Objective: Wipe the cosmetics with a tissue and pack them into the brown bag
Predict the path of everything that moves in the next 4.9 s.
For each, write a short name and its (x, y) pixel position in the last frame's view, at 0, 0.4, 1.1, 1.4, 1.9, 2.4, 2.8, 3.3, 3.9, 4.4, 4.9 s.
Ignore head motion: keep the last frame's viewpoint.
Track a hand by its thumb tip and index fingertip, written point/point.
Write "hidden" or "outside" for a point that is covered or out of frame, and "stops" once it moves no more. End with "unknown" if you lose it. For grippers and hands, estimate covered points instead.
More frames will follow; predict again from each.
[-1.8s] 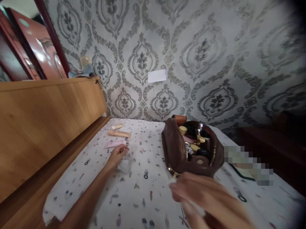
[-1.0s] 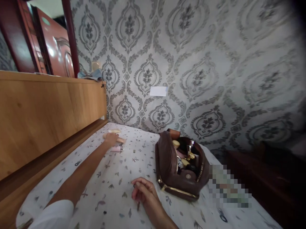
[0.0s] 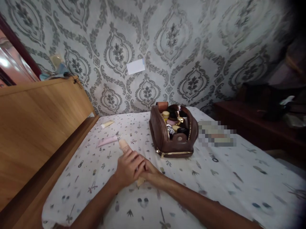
white tissue: hidden (119, 149) (130, 163) (126, 159) (141, 173) (128, 161) (125, 160) (123, 158) (122, 151) (126, 155) (125, 160)
large peach cosmetic tube: (131, 160) (133, 164) (132, 153) (134, 158) (137, 151) (138, 155) (139, 153) (134, 163) (140, 156) (142, 153) (135, 161)
left hand: (139, 157)/(140, 158) (120, 132)/(123, 136) (118, 139)/(132, 148) (116, 143)/(126, 147) (133, 153)/(131, 149) (122, 150)/(130, 151) (123, 156)/(128, 154) (118, 148)/(131, 150) (110, 146)/(123, 139) (114, 149)/(128, 144) (124, 149)/(128, 151)
right hand: (134, 170)/(132, 158) (134, 170)/(129, 159) (131, 172)/(133, 158) (135, 165)/(129, 164) (138, 158)/(134, 157) (140, 155)/(134, 154) (141, 153)/(136, 154) (136, 162)/(131, 165) (142, 153)/(135, 158) (143, 150)/(138, 153) (137, 160)/(132, 162)

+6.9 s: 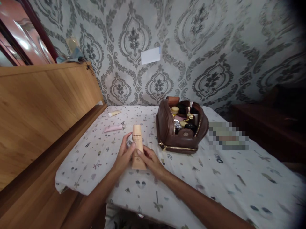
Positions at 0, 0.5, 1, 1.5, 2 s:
white tissue: (130, 143) (128, 135) (132, 147) (124, 152) (133, 154)
large peach cosmetic tube: (138, 148) (134, 153) (141, 146) (139, 148) (144, 146)
left hand: (136, 143)/(132, 134) (135, 131)/(136, 132) (140, 151)/(139, 140) (132, 156)/(133, 151) (137, 157)/(139, 144)
right hand: (137, 151)/(133, 149) (134, 158)/(131, 158) (134, 157)/(133, 154) (146, 142)/(141, 148) (147, 141)/(149, 139)

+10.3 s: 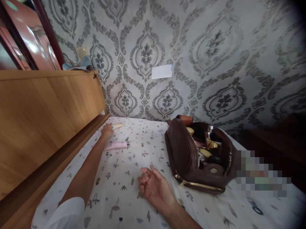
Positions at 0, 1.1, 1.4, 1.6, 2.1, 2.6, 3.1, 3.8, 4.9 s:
white tissue: hidden (140, 166) (142, 168) (160, 187) (145, 178) (140, 169) (155, 174) (146, 168) hidden
pink tube with silver cap: (118, 146) (148, 168) (151, 171) (152, 179) (147, 173) (141, 175) (146, 167) (139, 170) (141, 158)
left hand: (115, 129)/(113, 125) (149, 169)/(149, 159) (132, 163)/(144, 150) (157, 194)/(164, 170) (140, 164)/(155, 168) (149, 168)/(150, 164) (158, 181)/(151, 159) (153, 165)/(142, 149) (160, 174)/(159, 170)
right hand: (150, 165)/(144, 170) (149, 187)/(146, 174) (153, 193)/(153, 185) (152, 193)/(152, 185) (154, 196)/(152, 190) (154, 198)/(148, 176) (158, 194)/(157, 168) (155, 200)/(162, 170) (165, 192)/(158, 172)

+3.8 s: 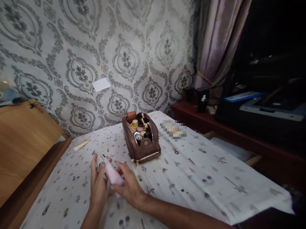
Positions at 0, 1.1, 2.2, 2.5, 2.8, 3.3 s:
white tissue: (101, 168) hidden hidden (107, 168) (92, 170) (90, 171)
pink tube with silver cap: (113, 174) (111, 163) (116, 172) (116, 166) (108, 175) (107, 173)
left hand: (104, 162)/(97, 154) (111, 166)/(114, 163) unknown
right hand: (112, 188)/(113, 162) (115, 176)/(108, 166) (116, 185)/(109, 168) (119, 180)/(111, 167) (113, 190)/(103, 180) (106, 181)/(106, 187)

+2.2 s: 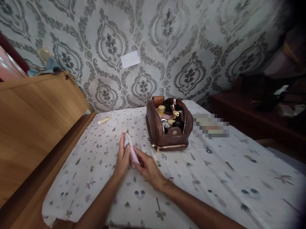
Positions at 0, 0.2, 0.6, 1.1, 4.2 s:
white tissue: hidden (129, 146) (115, 144) (114, 144) hidden
pink tube with silver cap: (132, 151) (133, 147) (124, 152) (123, 150) (166, 107)
right hand: (137, 164)/(132, 146) (140, 160)/(133, 147) (134, 166)/(126, 156) (131, 158)/(129, 163) (175, 111)/(168, 107)

